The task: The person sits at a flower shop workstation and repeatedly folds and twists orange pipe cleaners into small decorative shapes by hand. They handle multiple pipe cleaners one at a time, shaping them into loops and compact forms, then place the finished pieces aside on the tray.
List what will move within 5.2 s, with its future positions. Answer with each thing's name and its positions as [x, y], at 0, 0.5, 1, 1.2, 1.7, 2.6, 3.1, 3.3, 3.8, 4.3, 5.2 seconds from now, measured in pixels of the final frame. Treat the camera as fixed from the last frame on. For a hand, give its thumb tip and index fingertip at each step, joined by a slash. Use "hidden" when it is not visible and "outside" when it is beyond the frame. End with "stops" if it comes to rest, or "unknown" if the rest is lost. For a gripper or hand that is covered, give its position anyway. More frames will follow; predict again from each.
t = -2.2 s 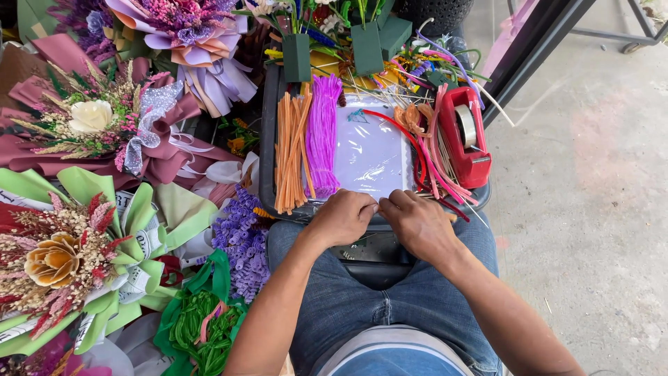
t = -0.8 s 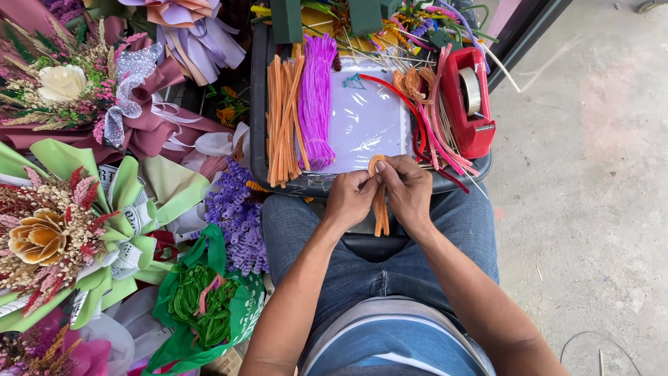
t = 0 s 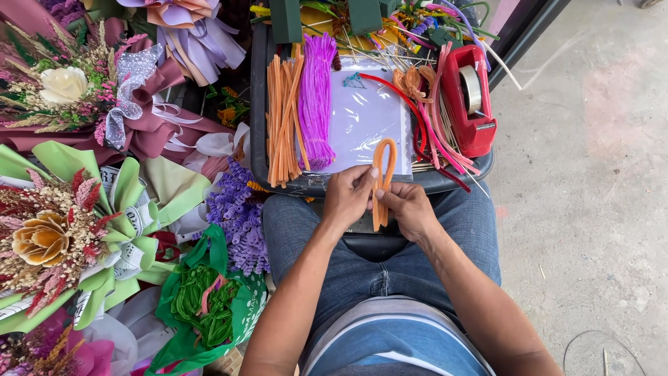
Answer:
folded orange pipe cleaner: [382, 182] [386, 174] [389, 177] [389, 178] [385, 178] [363, 171] [371, 186] [373, 187] [390, 183] hidden hidden
left hand: [375, 170]/[380, 185] [384, 209]/[384, 214] [376, 205]/[379, 211] [378, 210]/[379, 215] [379, 202]/[383, 208] [379, 213]/[378, 224] [361, 166]/[359, 172] [361, 169]/[359, 180] [370, 174]/[368, 181] [370, 183]/[372, 185] [375, 216]/[360, 219]
right hand: [372, 190]/[371, 198] [373, 182]/[375, 194] [385, 187]/[379, 189] [383, 188]/[381, 192] [375, 187]/[372, 195] [365, 187]/[359, 201] [387, 204]/[392, 222] [391, 203]/[396, 224] [398, 204]/[407, 168] [370, 192]/[362, 173] [380, 214]/[376, 215]

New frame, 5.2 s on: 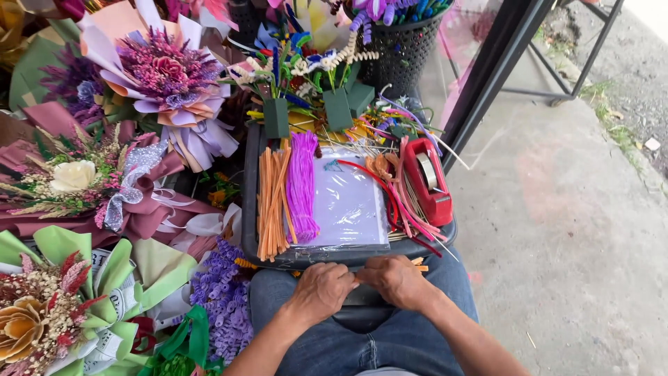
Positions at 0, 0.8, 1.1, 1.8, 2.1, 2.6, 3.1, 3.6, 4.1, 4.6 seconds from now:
folded orange pipe cleaner: hidden [353, 250] [357, 224] [353, 272] [355, 274] [363, 275] [358, 277] [354, 275] [327, 257] [354, 258]
folded orange pipe cleaner: hidden hidden hidden hidden hidden hidden hidden hidden [418, 276] [383, 275]
left hand: [358, 282]/[344, 286] [329, 248]/[318, 251] [328, 228]/[333, 226] [356, 241]/[370, 251] [362, 247]/[366, 251] [367, 253]/[359, 248] [363, 251]/[356, 247] [366, 252]/[359, 247] [325, 232]/[317, 232] [350, 250]/[349, 248]
right hand: [362, 279]/[359, 281] [382, 257]/[379, 255] [381, 243]/[377, 237] [376, 231]/[367, 230] [362, 233]/[359, 236] [362, 239]/[361, 241] [360, 246]/[354, 237] [365, 249]/[363, 247] [403, 226]/[399, 224] [352, 250]/[359, 258]

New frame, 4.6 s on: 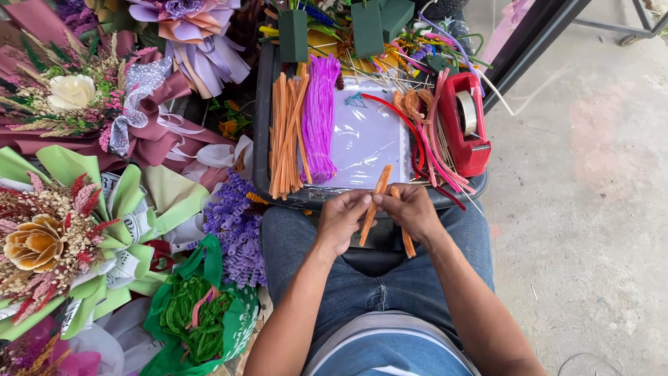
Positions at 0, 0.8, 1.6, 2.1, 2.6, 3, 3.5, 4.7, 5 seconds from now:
folded orange pipe cleaner: [374, 205] hidden [374, 207] [372, 205] [357, 184] [360, 195] [358, 202] hidden hidden
folded orange pipe cleaner: [404, 226] [437, 206] [401, 218] [387, 221] [410, 228] [414, 231] [376, 221] hidden hidden
left hand: [370, 195]/[369, 193] [369, 209]/[372, 215] [372, 202]/[374, 202] [373, 201]/[375, 202] [369, 187]/[367, 187] [354, 186]/[366, 182] [348, 187]/[361, 189] [377, 210]/[378, 213] [376, 205]/[376, 208]
right hand: [372, 196]/[380, 205] [381, 211]/[379, 212] [382, 193]/[379, 195] [377, 189]/[375, 189] [365, 214]/[368, 183] [369, 214]/[368, 207] [367, 210]/[364, 217] [388, 208]/[385, 208] [384, 209]/[384, 206]

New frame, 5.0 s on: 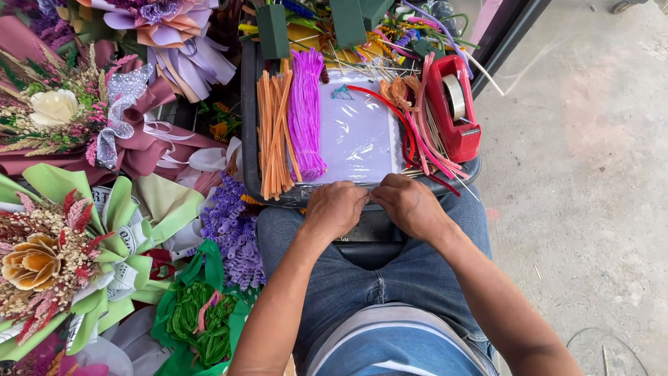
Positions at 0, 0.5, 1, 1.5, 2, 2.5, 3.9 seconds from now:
folded orange pipe cleaner: hidden [350, 197] [353, 200] [349, 195] [347, 205] [353, 232] hidden
folded orange pipe cleaner: hidden [377, 196] [372, 199] [356, 182] [360, 187] [363, 196] hidden
left hand: [366, 198]/[367, 200] [370, 190]/[374, 198] [374, 194]/[376, 199] [366, 187]/[368, 196] [367, 191]/[365, 196] [357, 186]/[366, 181] [277, 137]/[269, 139]
right hand: [375, 202]/[374, 198] [376, 185]/[375, 184] [366, 182]/[367, 182] [365, 209]/[361, 173] [374, 203]/[380, 204] [364, 202]/[371, 222] [376, 222]/[372, 208]

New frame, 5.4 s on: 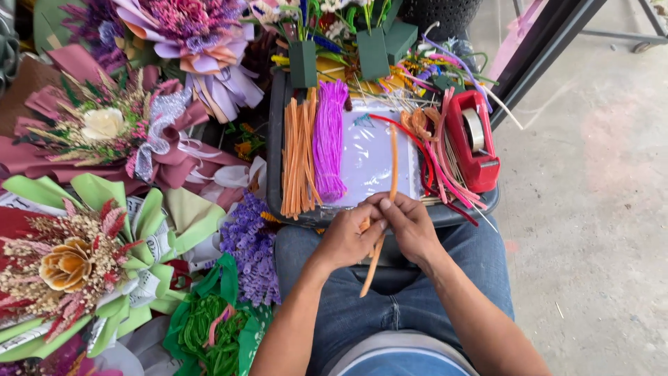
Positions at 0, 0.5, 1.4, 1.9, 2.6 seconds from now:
folded orange pipe cleaner: [364, 225] [355, 213] [361, 218] [359, 218] [356, 218]
folded orange pipe cleaner: hidden [372, 221] [377, 222] [381, 214] [386, 218]
long orange pipe cleaner: [387, 209] [412, 223] [407, 226] [421, 224] [419, 224]
left hand: [382, 226]/[385, 227] [381, 218]/[379, 189] [384, 214]/[389, 193] [380, 215]/[385, 212] [386, 219]/[385, 210]
right hand: [381, 198]/[367, 197] [376, 230]/[379, 227] [373, 243]/[378, 236] [386, 235]/[390, 235] [389, 229]/[390, 229]

